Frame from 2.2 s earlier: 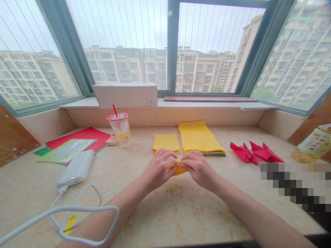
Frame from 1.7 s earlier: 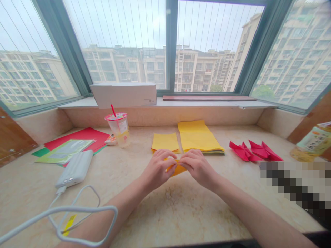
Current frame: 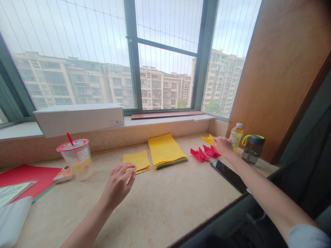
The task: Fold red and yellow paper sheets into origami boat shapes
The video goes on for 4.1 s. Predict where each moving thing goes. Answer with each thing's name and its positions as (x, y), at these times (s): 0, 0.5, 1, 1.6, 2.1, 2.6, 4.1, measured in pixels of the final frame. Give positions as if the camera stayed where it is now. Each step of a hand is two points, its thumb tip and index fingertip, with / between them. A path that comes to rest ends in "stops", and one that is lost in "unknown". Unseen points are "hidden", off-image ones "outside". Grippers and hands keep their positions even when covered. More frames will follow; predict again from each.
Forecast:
yellow origami boat: (209, 140) (220, 147) (222, 152) stops
creased yellow paper sheet: (166, 150) (166, 150) (166, 150) (166, 150) (166, 153) (138, 175) (147, 185)
left hand: (134, 173)/(137, 171) (134, 173)/(136, 173) (133, 174)/(135, 176) (132, 179)/(135, 182) (131, 179)/(134, 182) (125, 169)/(134, 170) (117, 166)/(128, 164)
right hand: (204, 141)/(205, 137) (221, 144)/(224, 141) (184, 155)/(183, 154) (164, 165)/(162, 166) (165, 162)/(164, 164) (144, 198)/(137, 199) (167, 170)/(163, 172)

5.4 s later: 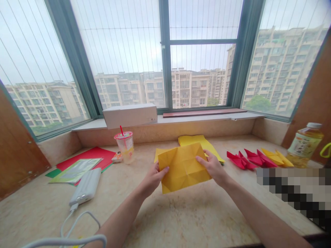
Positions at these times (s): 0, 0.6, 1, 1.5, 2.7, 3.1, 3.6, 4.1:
creased yellow paper sheet: (184, 167) (177, 160) (172, 156) (173, 156) (174, 187) (173, 192) (175, 190) (174, 162)
left hand: (172, 168)/(172, 160) (163, 158)/(171, 159) (169, 165)/(171, 160) (176, 172)/(174, 154) (175, 172)/(178, 168) (174, 169)/(178, 169) (175, 172)/(174, 168) (165, 159)/(160, 165)
right hand: (196, 157)/(197, 153) (192, 170)/(188, 170) (182, 180)/(176, 175) (187, 174)/(181, 175) (187, 172)/(180, 167) (194, 180)/(177, 176) (184, 173)/(183, 163) (179, 176)/(184, 153)

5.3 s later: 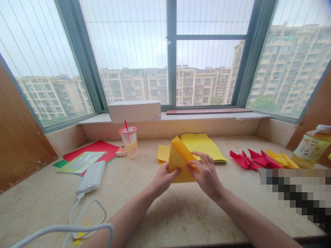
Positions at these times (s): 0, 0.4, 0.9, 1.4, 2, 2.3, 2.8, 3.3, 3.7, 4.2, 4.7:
creased yellow paper sheet: (182, 162) (178, 160) (178, 158) (173, 158) (177, 163) (177, 163) (177, 164) (182, 169) (175, 164) (174, 159) (167, 150)
left hand: (183, 169)/(184, 166) (181, 167)/(181, 164) (181, 166)/(181, 161) (170, 156)/(176, 156) (179, 167)/(182, 171) (180, 167)/(181, 167) (181, 168)/(183, 164) (180, 168)/(179, 163) (176, 163)/(175, 159) (184, 171)/(185, 161) (167, 154)/(168, 154)
right hand: (191, 165)/(188, 163) (188, 168)/(183, 155) (190, 176)/(178, 163) (183, 175)/(174, 165) (185, 173)/(183, 156) (185, 173)/(182, 156) (184, 175)/(184, 157) (189, 164)/(183, 164) (184, 174)/(178, 169) (191, 168)/(182, 162) (193, 162)/(190, 152)

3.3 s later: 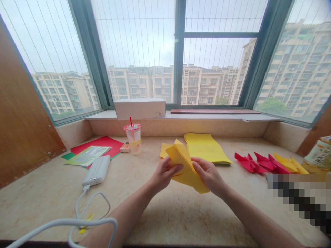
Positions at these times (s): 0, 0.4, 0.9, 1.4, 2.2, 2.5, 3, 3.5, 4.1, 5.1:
creased yellow paper sheet: (185, 167) (178, 163) (178, 157) (171, 148) (172, 150) (173, 151) (176, 153) (181, 144) (185, 146) (182, 147)
left hand: (183, 166)/(182, 162) (180, 161)/(178, 158) (187, 170)/(188, 160) (171, 152)/(172, 152) (174, 156)/(179, 154) (176, 157)/(181, 155) (177, 160)/(183, 157) (163, 148)/(158, 140) (164, 149)/(166, 149) (166, 150)/(167, 147)
right hand: (193, 163)/(186, 163) (187, 173)/(181, 168) (194, 168)/(185, 160) (197, 162)/(194, 151) (198, 160)/(193, 153) (200, 159)/(196, 156) (198, 159)/(196, 166) (201, 154)/(198, 158) (205, 153)/(200, 154) (202, 154)/(201, 155)

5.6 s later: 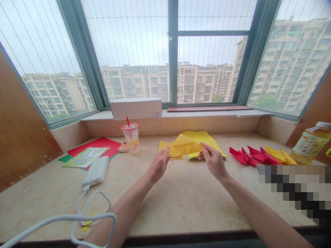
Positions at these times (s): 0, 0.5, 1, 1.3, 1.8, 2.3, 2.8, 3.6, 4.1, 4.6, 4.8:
creased yellow paper sheet: (183, 146) (184, 143) (183, 141) (184, 142) (181, 151) (178, 155) (177, 156) (178, 152) (177, 148) (181, 154) (186, 161)
left hand: (170, 157)/(172, 146) (168, 155)/(172, 145) (166, 153)/(170, 146) (165, 154)/(171, 145) (168, 155)/(169, 153) (166, 157)/(165, 158) (167, 156)/(164, 159) (186, 170)/(188, 164) (178, 156)/(178, 150) (182, 162)/(182, 156) (185, 168)/(186, 164)
right hand: (202, 147)/(199, 143) (206, 148)/(201, 143) (205, 150)/(202, 143) (202, 150)/(201, 146) (197, 156)/(196, 154) (193, 164)/(192, 161) (191, 167)/(190, 163) (188, 167)/(183, 156) (192, 162)/(186, 155) (192, 155)/(193, 153) (195, 153)/(195, 157)

